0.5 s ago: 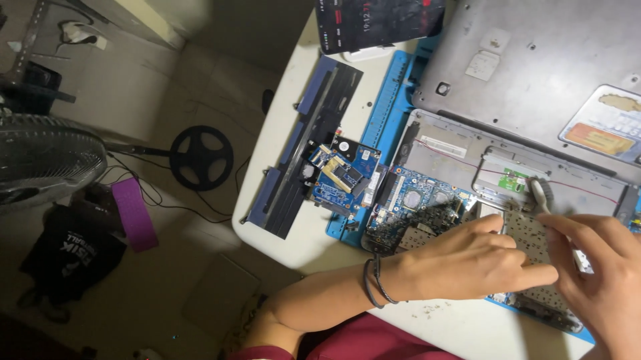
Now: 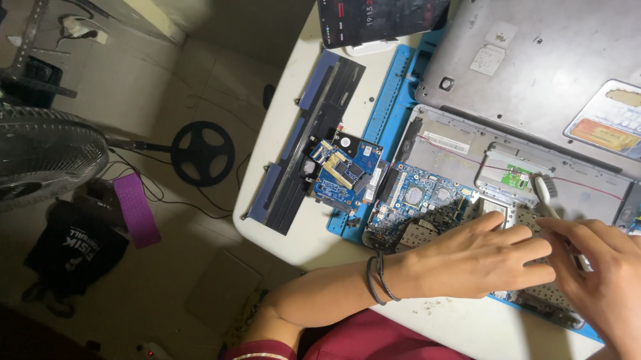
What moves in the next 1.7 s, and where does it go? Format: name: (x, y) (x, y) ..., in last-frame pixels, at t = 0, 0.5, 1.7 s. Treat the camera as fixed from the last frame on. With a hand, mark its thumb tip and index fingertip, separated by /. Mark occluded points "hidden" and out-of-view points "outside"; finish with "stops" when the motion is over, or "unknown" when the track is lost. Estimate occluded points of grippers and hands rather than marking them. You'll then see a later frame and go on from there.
left hand: (513, 248)/(528, 267) (510, 251)/(514, 267) unknown
right hand: (549, 233)/(539, 223) (561, 235)/(557, 224) (416, 220)/(384, 205)

